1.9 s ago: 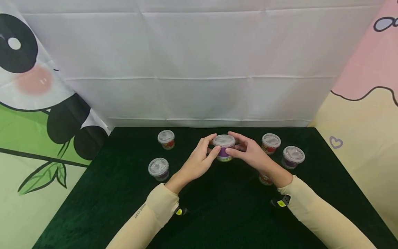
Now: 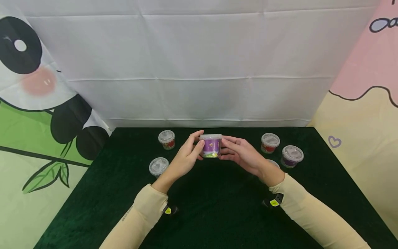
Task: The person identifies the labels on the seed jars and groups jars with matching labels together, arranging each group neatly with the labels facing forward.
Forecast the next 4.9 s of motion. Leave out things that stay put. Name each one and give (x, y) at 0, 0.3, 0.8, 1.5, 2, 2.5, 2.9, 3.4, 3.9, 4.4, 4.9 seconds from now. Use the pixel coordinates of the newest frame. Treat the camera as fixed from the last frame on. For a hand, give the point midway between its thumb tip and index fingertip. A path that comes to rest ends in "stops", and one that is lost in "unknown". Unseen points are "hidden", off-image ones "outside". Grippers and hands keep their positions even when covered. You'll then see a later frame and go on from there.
purple-label seed jar: (211, 146) (210, 146) (211, 147) (211, 148) (210, 148) (211, 148) (210, 149) (206, 149) (201, 150) (196, 152) (194, 153)
left hand: (199, 136) (198, 136) (198, 137) (199, 138) (199, 138) (199, 139) (199, 139) (196, 139) (189, 139) (183, 142) (182, 143)
right hand: (215, 139) (214, 139) (212, 139) (213, 141) (211, 141) (212, 140) (212, 141) (209, 141) (204, 143) (198, 145) (196, 145)

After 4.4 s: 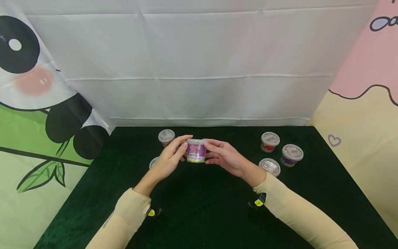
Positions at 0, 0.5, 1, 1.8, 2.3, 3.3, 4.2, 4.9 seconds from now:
purple-label seed jar: (196, 151) (194, 151) (193, 152) (186, 158) (181, 166) (179, 170) stops
left hand: (183, 141) (182, 141) (181, 143) (172, 155) (170, 162) (166, 170) (182, 167) (251, 169)
right hand: (198, 144) (196, 143) (195, 144) (185, 152) (180, 161) (176, 164) (195, 158) (259, 159)

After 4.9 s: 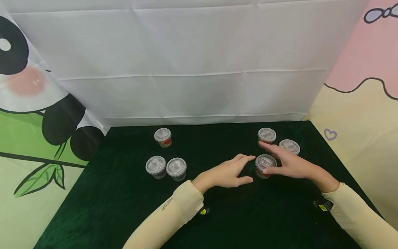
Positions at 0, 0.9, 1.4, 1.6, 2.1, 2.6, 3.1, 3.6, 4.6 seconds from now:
red-label seed jar: (266, 166) (266, 166) (266, 166) (266, 166) (266, 166) (266, 165) (266, 166) (264, 163) (223, 135)
left hand: (247, 166) (257, 170) stops
right hand: (255, 155) (260, 162) (261, 162) (261, 162) (261, 162) (261, 162) (261, 162) (260, 157) (223, 135)

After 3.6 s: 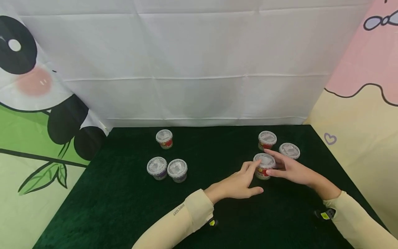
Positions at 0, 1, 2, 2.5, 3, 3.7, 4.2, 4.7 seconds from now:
red-label seed jar: (264, 166) (224, 137) (205, 137) (206, 138) (209, 139) stops
left hand: (256, 173) (210, 133) (194, 130) (194, 131) (199, 134) (198, 132) (198, 132) (195, 130)
right hand: (260, 159) (224, 137) (208, 129) stops

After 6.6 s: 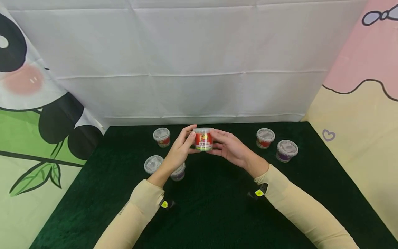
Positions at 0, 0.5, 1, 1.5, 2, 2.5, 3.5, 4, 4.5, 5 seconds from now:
red-label seed jar: (203, 139) (202, 139) (195, 130) (186, 126) (182, 132) (180, 136) stops
left hand: (190, 129) (189, 128) (184, 120) (176, 118) (174, 127) (171, 131) (171, 131) (171, 132) (185, 128) (237, 141)
right hand: (204, 131) (203, 131) (194, 125) (185, 122) (181, 128) (180, 133) (180, 135) (181, 134) (204, 132) (261, 127)

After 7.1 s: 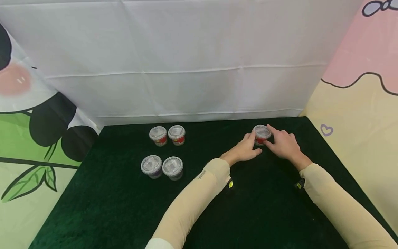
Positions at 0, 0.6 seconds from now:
red-label seed jar: (261, 135) (258, 127)
left hand: (252, 138) (247, 131)
right hand: (260, 133) (257, 125)

